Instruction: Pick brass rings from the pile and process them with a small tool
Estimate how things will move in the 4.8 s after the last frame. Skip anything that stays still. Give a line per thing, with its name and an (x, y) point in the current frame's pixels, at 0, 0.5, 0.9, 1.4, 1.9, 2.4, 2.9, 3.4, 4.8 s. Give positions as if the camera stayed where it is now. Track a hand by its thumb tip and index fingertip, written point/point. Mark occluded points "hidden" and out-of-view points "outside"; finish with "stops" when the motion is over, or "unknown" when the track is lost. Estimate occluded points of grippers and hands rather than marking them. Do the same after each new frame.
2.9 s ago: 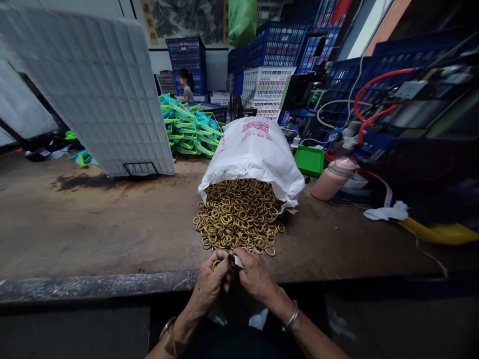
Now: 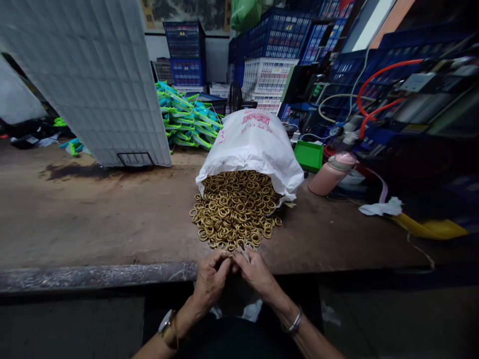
small white-handled tool: (244, 254) (245, 254) (246, 253) (236, 262) (262, 250) (253, 244) (247, 251) (248, 249) (238, 250)
brass ring: (230, 256) (231, 258) (230, 259) (227, 260) (233, 265) (222, 269) hidden hidden hidden
brass ring: hidden hidden hidden hidden hidden hidden (238, 252) (233, 247) (230, 247)
left hand: (231, 259)/(236, 263) (230, 257)/(231, 270) (227, 258)/(229, 266) (228, 258)/(227, 265) (231, 265)/(234, 276) (224, 253)/(227, 260) (236, 247)/(236, 251) (230, 239)/(225, 246) (230, 244)/(229, 253)
right hand: (235, 250)/(237, 265) (233, 252)/(235, 262) (236, 251)/(236, 263) (241, 267)/(231, 266) (264, 255)/(256, 251) (258, 247)/(255, 245) (248, 251)/(244, 249) (241, 245)/(238, 245) (240, 253)/(235, 255)

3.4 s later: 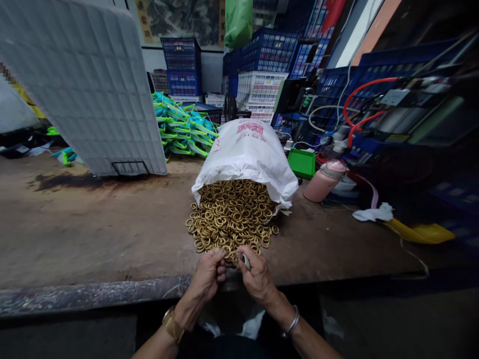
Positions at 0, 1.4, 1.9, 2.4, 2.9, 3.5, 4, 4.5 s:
small white-handled tool: (245, 260) (235, 261) (248, 253) (261, 251) (260, 248) (253, 247) (249, 247) (248, 247)
brass ring: hidden hidden hidden hidden (251, 251) (238, 247) (236, 249) (234, 253)
left hand: (227, 250)/(222, 258) (227, 257)/(226, 265) (229, 266)/(229, 277) (227, 262)/(230, 258) (237, 257)/(236, 258) (235, 246)/(233, 254) (238, 252)/(238, 260) (233, 252)/(232, 259)
right hand: (239, 256)/(235, 257) (237, 264)/(232, 267) (254, 258)/(245, 254) (259, 251)/(259, 249) (257, 250)/(256, 249) (244, 245)/(246, 253) (238, 244)/(241, 254) (236, 245)/(238, 253)

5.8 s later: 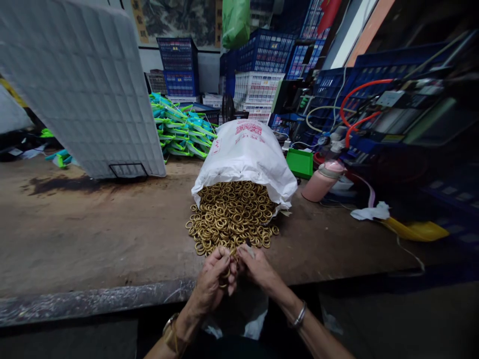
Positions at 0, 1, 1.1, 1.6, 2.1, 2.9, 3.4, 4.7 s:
small white-handled tool: (248, 250) (242, 255) (243, 254) (244, 252) (242, 259) (241, 264) (238, 262) (256, 248)
brass ring: hidden (228, 255) (228, 255) (230, 262) (228, 263) (229, 267) (229, 271) hidden
left hand: (229, 254)/(229, 258) (226, 253)/(226, 258) (227, 255)/(226, 259) (230, 261)/(231, 265) (229, 262)/(230, 269) (229, 264)/(231, 272) (233, 266)/(231, 276) (223, 264)/(219, 268)
right hand: (240, 248)/(241, 261) (233, 251)/(233, 255) (232, 253)/(230, 251) (233, 251)/(230, 256) (228, 260)/(228, 259) (240, 264)/(238, 270) (251, 264)/(243, 262) (247, 250)/(249, 254)

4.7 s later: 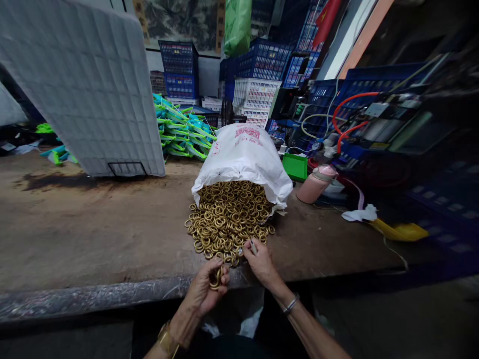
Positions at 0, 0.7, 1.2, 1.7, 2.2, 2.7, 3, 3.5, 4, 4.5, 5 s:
small white-handled tool: (253, 246) (246, 249) (242, 253) (244, 251) (235, 266) (243, 256) (238, 258) (246, 255) (244, 257) (242, 255) (234, 269)
brass ring: (245, 246) (233, 263) (228, 260) (230, 261) (227, 263) (216, 270) hidden hidden hidden hidden hidden
brass ring: hidden hidden hidden hidden hidden hidden hidden (237, 253) (230, 263) (230, 264) (227, 269)
left hand: (222, 261)/(218, 265) (234, 262)/(232, 264) (230, 259)/(228, 271) (226, 261)/(225, 268) (229, 263)/(225, 272) (215, 259)/(216, 267) (213, 260)/(217, 259) (226, 262)/(225, 262) (232, 267)/(235, 272) (230, 265)/(227, 272) (231, 268)/(226, 277)
right hand: (245, 248)/(246, 251) (233, 254)/(233, 256) (230, 255)/(233, 262) (233, 252)/(234, 261) (242, 272)/(231, 268) (241, 256)/(240, 258) (240, 258)/(237, 259) (239, 256)/(240, 260) (231, 256)/(234, 266) (234, 254)/(235, 265) (244, 274)/(234, 267)

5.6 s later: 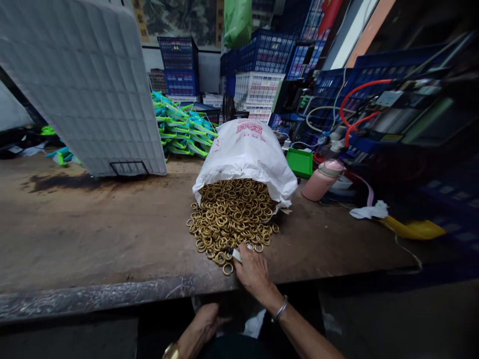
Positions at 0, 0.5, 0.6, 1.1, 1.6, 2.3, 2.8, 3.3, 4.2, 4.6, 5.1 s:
small white-handled tool: (236, 254) (248, 250) (251, 250) (245, 266) (246, 259) (244, 259) (237, 274) (248, 254) (241, 263) stops
brass ring: (228, 268) (228, 268) (228, 268) (235, 266) (232, 264) (232, 267) (229, 272) (225, 280) hidden hidden hidden
right hand: (239, 257)/(238, 255) (252, 251)/(248, 250) (253, 250)/(249, 250) (242, 264)/(239, 264) (235, 257)/(238, 270) (234, 256)/(235, 267) (246, 280)/(237, 275) (253, 263)/(246, 259) (235, 261)/(234, 264) (228, 263)/(232, 271) (234, 264)/(233, 273)

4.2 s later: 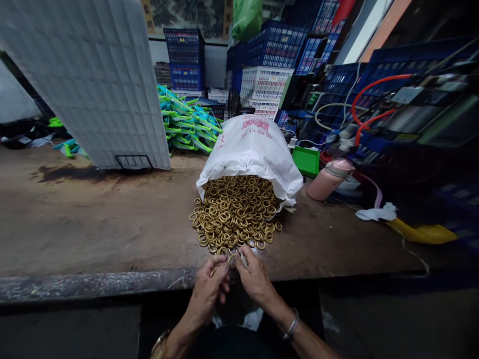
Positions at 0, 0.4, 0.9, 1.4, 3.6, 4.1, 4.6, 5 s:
small white-handled tool: (243, 258) (240, 261) (242, 261) (234, 267) (250, 243) (245, 247) (238, 257) (249, 247)
brass ring: hidden hidden hidden hidden (234, 248) (233, 247) (231, 253) (237, 259)
left hand: (226, 262)/(226, 260) (230, 268)/(232, 272) (226, 262)/(227, 273) (228, 262)/(226, 269) (230, 244)/(229, 248) (234, 249)/(233, 260) (236, 250)/(232, 257) (236, 261)/(233, 269)
right hand: (237, 256)/(236, 259) (230, 257)/(234, 266) (236, 259)/(235, 267) (239, 272)/(231, 268) (240, 240)/(239, 248) (235, 244)/(238, 254) (244, 262)/(237, 262) (255, 255)/(247, 250)

